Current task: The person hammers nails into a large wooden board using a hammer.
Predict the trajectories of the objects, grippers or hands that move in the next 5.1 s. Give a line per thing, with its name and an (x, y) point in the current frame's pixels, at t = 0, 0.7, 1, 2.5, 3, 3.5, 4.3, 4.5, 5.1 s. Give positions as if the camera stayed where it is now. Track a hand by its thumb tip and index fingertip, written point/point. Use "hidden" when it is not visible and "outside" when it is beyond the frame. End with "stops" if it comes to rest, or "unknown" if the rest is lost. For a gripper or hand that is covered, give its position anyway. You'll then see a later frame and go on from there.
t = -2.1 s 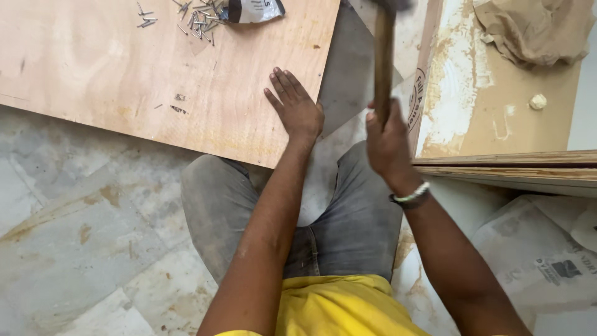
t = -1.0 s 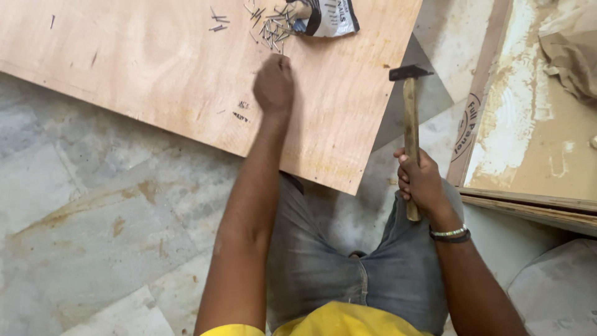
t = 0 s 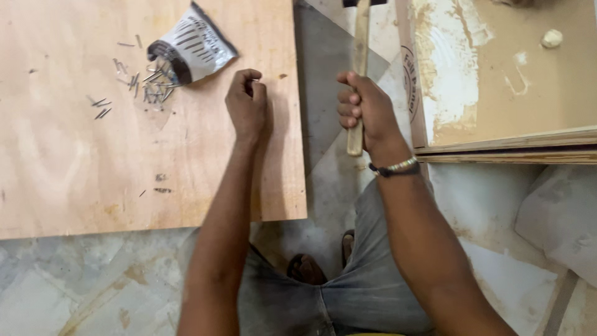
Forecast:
wooden-handled hammer: (359, 67) (348, 47) (361, 51) (331, 42) (340, 31) (345, 13) outside (353, 9) (342, 35)
single wire nail: (253, 81) (272, 57) outside (293, 11) stops
left hand: (260, 89)/(258, 85) (273, 62)/(274, 53) outside (290, 9)/(291, 6) (301, 41)/(248, 12) (303, 42)/(251, 16) (279, 47)/(251, 21) (280, 48)/(254, 22) (286, 53)/(256, 27)
right hand: (352, 86)/(343, 89) (346, 64)/(337, 71) (358, 82)/(352, 80) (337, 72)/(339, 58) (348, 68)/(343, 57) (352, 64)/(346, 56) (367, 47)/(366, 38) (359, 64)/(356, 59) (353, 76)/(352, 72)

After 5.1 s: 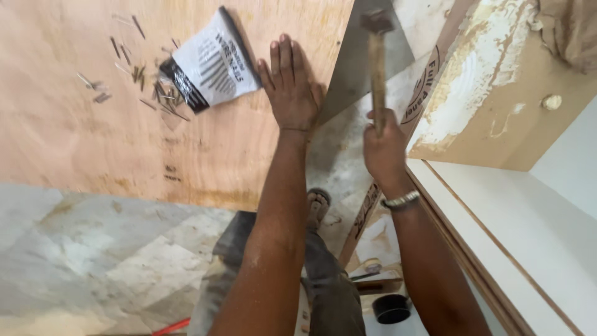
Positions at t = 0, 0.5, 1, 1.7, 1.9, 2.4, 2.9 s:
wooden-handled hammer: (378, 75) (373, 94) (363, 99) (395, 87) (414, 39) outside outside
single wire nail: hidden hidden hidden hidden (225, 129) outside outside
left hand: (315, 78)/(292, 39) (314, 75)/(291, 35) (301, 85)/(293, 56) (175, 126)/(171, 127) (231, 120)/(230, 116) outside outside
right hand: (366, 132)/(368, 121) (362, 134)/(365, 130) (342, 149)/(340, 140) (365, 123)/(363, 113) (387, 55)/(385, 38) outside outside

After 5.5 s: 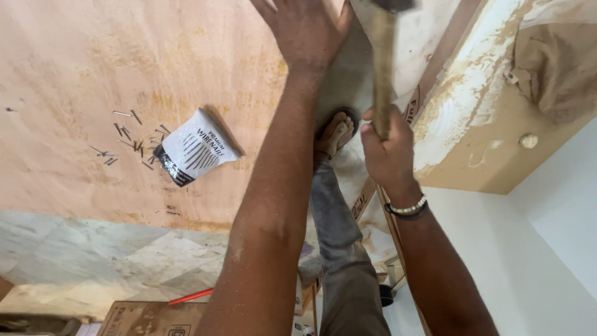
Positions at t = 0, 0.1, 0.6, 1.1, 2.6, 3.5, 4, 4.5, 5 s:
wooden-handled hammer: (383, 65) (430, 84) (366, 57) (392, 58) (405, 43) (395, 39) (337, 21) (343, 8) (357, 4)
white and black packet of wire nails: (196, 147) (196, 147) (196, 147) (196, 147) (196, 147) (196, 147) (196, 147) outside outside
left hand: outside (346, 1)/outside (350, 6)/outside (347, 5)/outside (300, 98)/outside (300, 112)/outside (211, 182)/(131, 182) outside (135, 97)/(66, 111)
right hand: (367, 128)/(369, 120) (370, 130)/(374, 122) (359, 112)/(356, 109) (371, 123)/(369, 114) (387, 98)/(385, 91) (373, 112)/(367, 104) (329, 82)/(326, 79) (328, 75)/(323, 75) (340, 78)/(335, 78)

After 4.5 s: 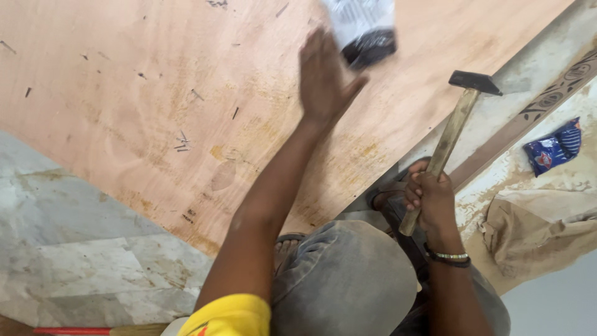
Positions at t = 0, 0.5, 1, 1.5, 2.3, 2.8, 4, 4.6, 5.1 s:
wooden-handled hammer: (448, 142) (461, 145) (430, 149) (470, 158) outside (556, 125) (584, 133) (562, 88) (550, 83)
white and black packet of wire nails: (364, 30) outside stops
pile of loose nails: (223, 158) (223, 158) (223, 158) (390, 6) (359, 7) stops
single wire nail: hidden hidden hidden hidden (416, 38) (541, 14) hidden (550, 22) (558, 18)
left hand: (370, 80)/(326, 32) (257, 118)/(202, 101) (310, 72)/(258, 38) (374, 13)/(377, 2) (416, 37)/(415, 37) (538, 15)/(535, 14) (547, 16)/(557, 14) (548, 19)/(557, 14) (556, 16)/(563, 10)
right hand: (417, 173)/(413, 171) (427, 179)/(424, 177) (404, 177)/(401, 175) (435, 190)/(432, 184) (586, 183)/(582, 177) (539, 134)/(524, 114) (567, 145)/(571, 125) (534, 128)/(550, 101) (523, 121)/(531, 103)

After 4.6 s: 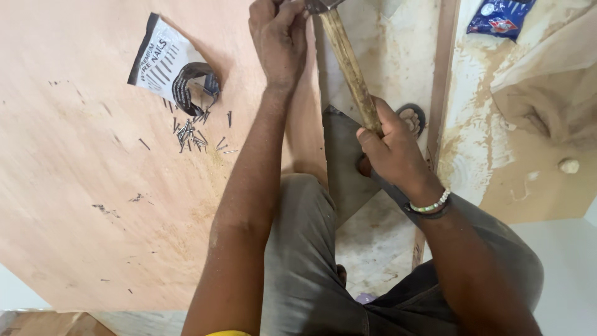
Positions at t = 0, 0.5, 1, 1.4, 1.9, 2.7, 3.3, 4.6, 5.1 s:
wooden-handled hammer: (353, 75) (351, 63) (415, 72) (396, 68) (363, 66) (381, 60) (324, 50) (312, 81) (411, 65)
left hand: (303, 10)/(302, 2) (301, 8)/(299, 0) (323, 14)/outside outside (282, 34)/(258, 3) (281, 37)/(258, 5) (277, 30)/outside (279, 36)/(255, 5) (282, 29)/(255, 3)
right hand: (360, 130)/(356, 92) (358, 117)/(355, 91) (411, 132)/(401, 105) (402, 132)/(391, 108) (359, 131)/(360, 116) (363, 126)/(364, 119) (343, 104)/(352, 90) (335, 124)/(345, 111) (406, 105)/(404, 107)

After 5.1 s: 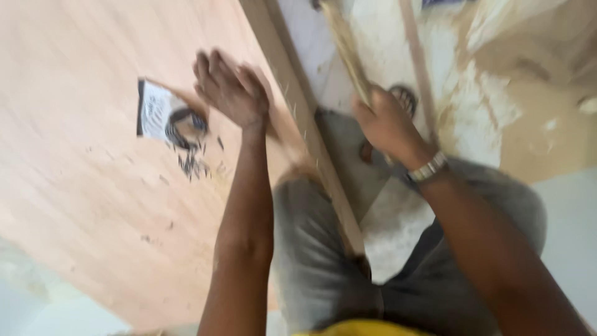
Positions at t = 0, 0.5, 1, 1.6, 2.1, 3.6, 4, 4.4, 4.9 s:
wooden-handled hammer: (353, 67) (368, 26) (412, 82) (382, 50) (331, 11) outside outside outside outside
left hand: (240, 66)/(214, 52) (261, 40)/(204, 7) (263, 59)/(219, 29) (217, 158)/(217, 157) (225, 152)/(225, 154) unknown
right hand: (357, 102)/(360, 104) (372, 67)/(368, 67) (406, 123)/(403, 122) (400, 97)/(395, 94) (353, 57)/(349, 59) outside outside outside outside

